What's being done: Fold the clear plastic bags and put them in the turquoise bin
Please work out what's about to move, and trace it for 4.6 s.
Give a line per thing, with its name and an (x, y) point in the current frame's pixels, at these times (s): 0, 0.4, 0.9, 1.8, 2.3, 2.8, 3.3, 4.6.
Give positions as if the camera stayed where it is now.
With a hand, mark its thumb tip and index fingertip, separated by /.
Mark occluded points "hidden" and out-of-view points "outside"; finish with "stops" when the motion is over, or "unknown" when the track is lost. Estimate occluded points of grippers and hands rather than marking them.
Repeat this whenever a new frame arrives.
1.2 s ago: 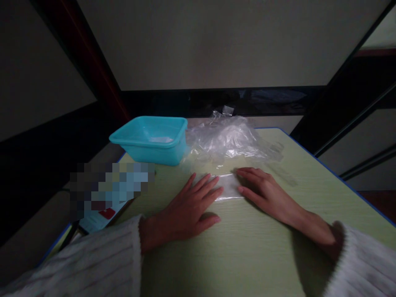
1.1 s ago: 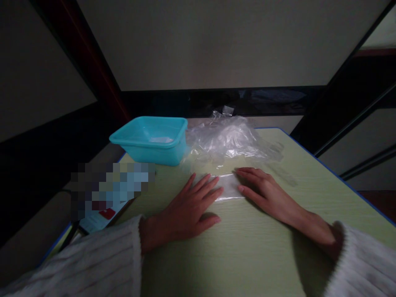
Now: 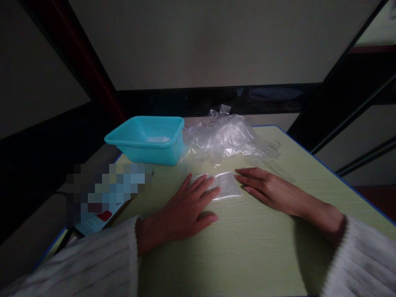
right hand: (245, 187)/(233, 179) (243, 190)/(232, 180) (242, 191)/(232, 181) (239, 185)/(233, 181) (236, 194)/(224, 177) (233, 219)/(220, 184) (236, 220)/(216, 197) (233, 215)/(221, 179)

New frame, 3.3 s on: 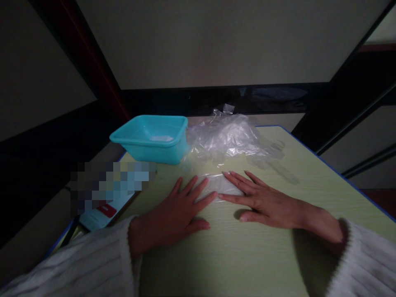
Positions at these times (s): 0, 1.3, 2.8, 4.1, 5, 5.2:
folded clear plastic bag: (220, 187) (221, 188) (221, 187) (224, 188) (219, 199) (218, 199)
right hand: (239, 220)/(219, 197) (236, 215)/(224, 178) (234, 208)/(224, 184) (238, 200)/(231, 182) (237, 225)/(241, 229) (238, 223)/(242, 231)

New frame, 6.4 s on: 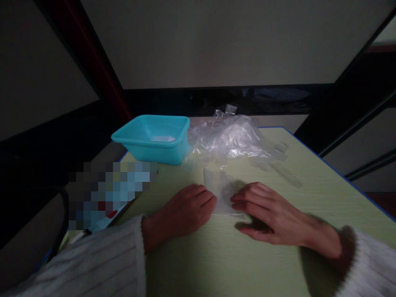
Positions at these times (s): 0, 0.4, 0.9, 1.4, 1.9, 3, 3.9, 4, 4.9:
folded clear plastic bag: (222, 194) (222, 193) (225, 190) (225, 186) (225, 186) (225, 191) stops
left hand: (209, 207)/(212, 207) (210, 208)/(213, 208) (213, 201)/(215, 207) (211, 193)/(212, 193) (210, 192)/(210, 176) (213, 183)/(216, 186) (217, 197)/(222, 184) (221, 203)/(226, 185) (234, 239)/(237, 200)
right hand: (239, 226)/(232, 212) (238, 208)/(225, 202) (238, 201)/(238, 208) (236, 189)/(241, 199) (235, 189)/(236, 177) (234, 184)/(236, 163) (227, 181)/(226, 169) (228, 178)/(227, 168) (233, 179)/(229, 173)

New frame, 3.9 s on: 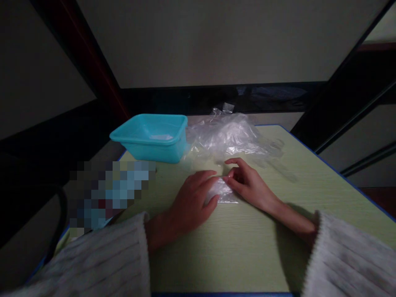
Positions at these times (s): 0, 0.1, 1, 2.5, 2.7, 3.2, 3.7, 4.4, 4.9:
left hand: (215, 193)/(220, 180) (219, 199)/(224, 181) (232, 233)/(235, 196) (231, 228)/(221, 185) (231, 228)/(221, 186) (231, 238)/(222, 186) (228, 236)/(221, 187) (225, 219)/(223, 193) (214, 197)/(221, 191)
right hand: (224, 177)/(224, 166) (226, 175)/(225, 165) (230, 175)/(227, 170) (216, 217)/(214, 183) (216, 218)/(215, 184) (216, 219)/(214, 181) (217, 220)/(216, 183) (229, 204)/(225, 207) (232, 194)/(225, 196)

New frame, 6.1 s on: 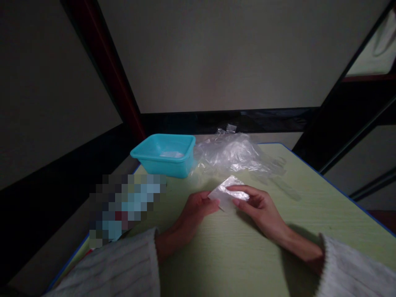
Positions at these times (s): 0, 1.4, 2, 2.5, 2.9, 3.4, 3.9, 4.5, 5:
folded clear plastic bag: (228, 193) (221, 180) (210, 137) (212, 151) (211, 152) (207, 152) (208, 151) (210, 171) (210, 179)
turquoise plastic bin: (165, 155) (163, 154) (192, 157) (209, 166) (210, 168) (210, 167) (211, 168) (215, 174) (215, 175)
left hand: (220, 199)/(220, 200) (167, 157)/(162, 164) (176, 166)/(176, 170) (182, 173)/(179, 177) (182, 173)/(180, 177) (182, 174)/(180, 177) (183, 174)/(181, 178) (186, 177)/(182, 181) (185, 178)/(183, 181)
right hand: (231, 200)/(226, 191) (221, 182)/(219, 176) (211, 138)/(206, 134) (215, 149)/(201, 134) (210, 150)/(202, 141) (216, 142)/(201, 127) (211, 147)/(204, 122) (223, 172)/(190, 152) (220, 180)/(195, 174)

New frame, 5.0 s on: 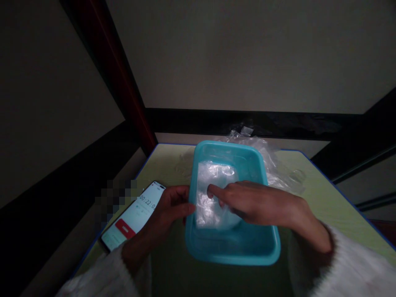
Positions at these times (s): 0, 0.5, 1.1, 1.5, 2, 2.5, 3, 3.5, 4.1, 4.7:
folded clear plastic bag: (223, 203) (221, 202) (220, 201) (224, 206) (220, 204) (220, 202) (219, 196) (218, 196) (214, 193) (178, 162)
turquoise plastic bin: (231, 203) (232, 204) (231, 204) (230, 203) (230, 202) (231, 202) (230, 202) (230, 201) (223, 189) (176, 155)
left hand: (197, 208)/(194, 209) (197, 210)/(193, 210) (196, 208)/(191, 210) (196, 208)/(194, 208) (196, 208)/(194, 209) (196, 208)/(192, 210) (196, 208)/(192, 211) (196, 207)/(192, 209) (190, 198)/(188, 198) (171, 169)/(164, 170)
right hand: (236, 206)/(206, 194) (233, 204)/(208, 185) (233, 198)/(208, 180) (241, 206)/(210, 197) (226, 200)/(204, 188) (218, 187)/(212, 189) (230, 209)/(222, 217) (230, 213)/(219, 220) (238, 181)/(221, 184) (238, 164)/(227, 165)

